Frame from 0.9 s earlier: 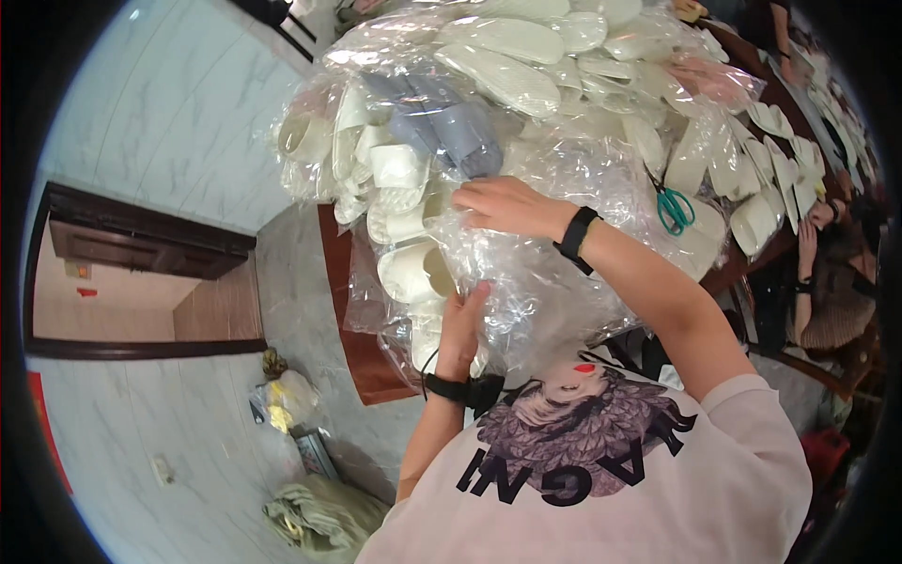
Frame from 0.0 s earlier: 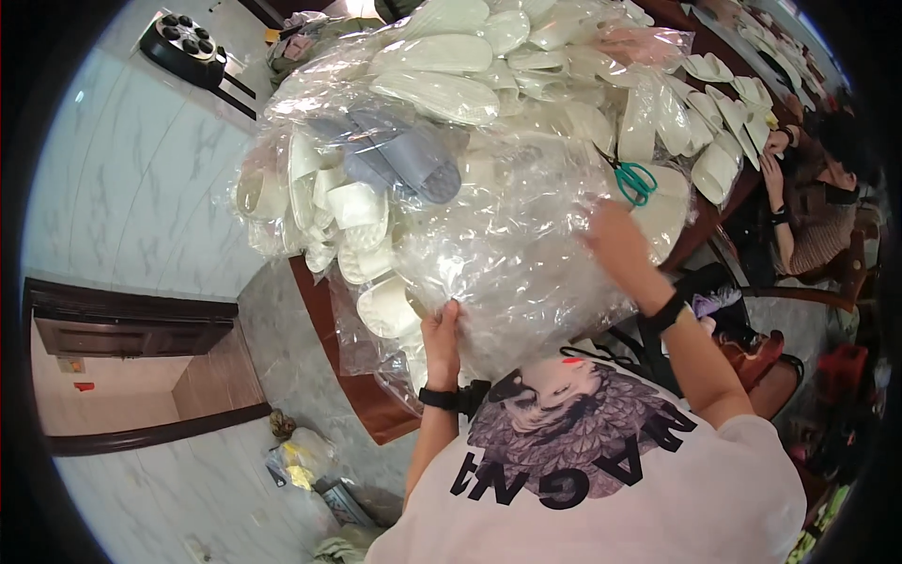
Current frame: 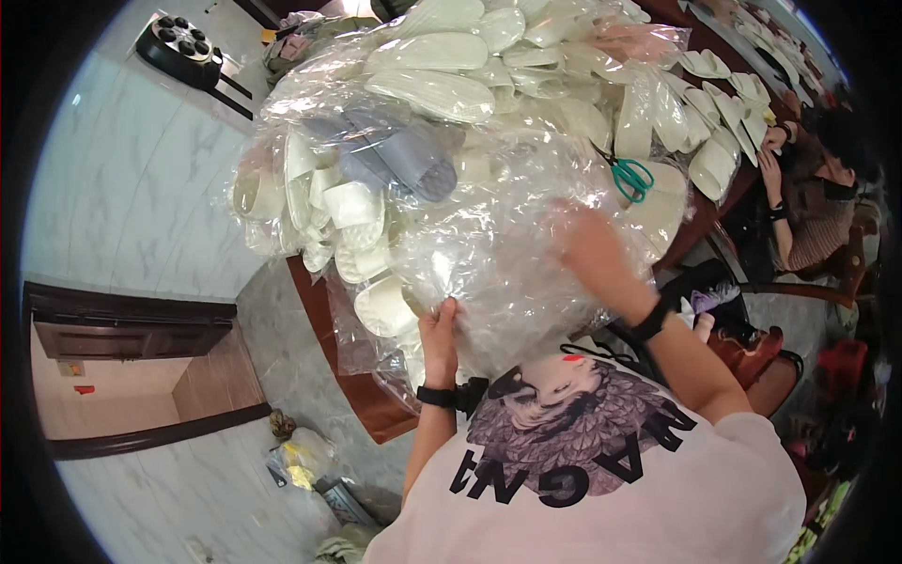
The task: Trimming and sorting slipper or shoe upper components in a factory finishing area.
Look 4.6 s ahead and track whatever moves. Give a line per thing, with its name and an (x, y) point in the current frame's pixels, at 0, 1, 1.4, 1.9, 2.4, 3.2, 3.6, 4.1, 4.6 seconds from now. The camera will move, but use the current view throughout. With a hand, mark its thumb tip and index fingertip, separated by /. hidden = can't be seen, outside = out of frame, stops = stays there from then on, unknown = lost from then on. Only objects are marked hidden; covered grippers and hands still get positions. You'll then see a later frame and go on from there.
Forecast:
stack of clear plastic bags: (500, 258) (500, 270) (502, 258) (524, 243) stops
teal-handled scissors: (627, 175) (627, 175) (627, 175) (627, 175) (604, 178) (693, 204) (687, 205) (687, 205) hidden
bagged pair of white slippers: (655, 210) (655, 210) (655, 210) (655, 210) (655, 210) (655, 210) (639, 196) (654, 190) (656, 188)
left hand: (449, 300)/(458, 309) (447, 308)/(454, 313) (434, 327)/(399, 314) (505, 297)/(493, 242) (497, 304)/(489, 252) (496, 296)/(488, 248) (490, 295)/(482, 251) (493, 292)/(491, 249) (501, 286)/(497, 247)
right hand: (556, 262)/(550, 240) (545, 243)/(533, 215) (549, 285)/(531, 260) (569, 254)/(558, 234) (606, 194)/(615, 174) (688, 216)/(697, 205) (662, 180)/(664, 163) (703, 134)/(701, 134) (688, 143)/(697, 138)

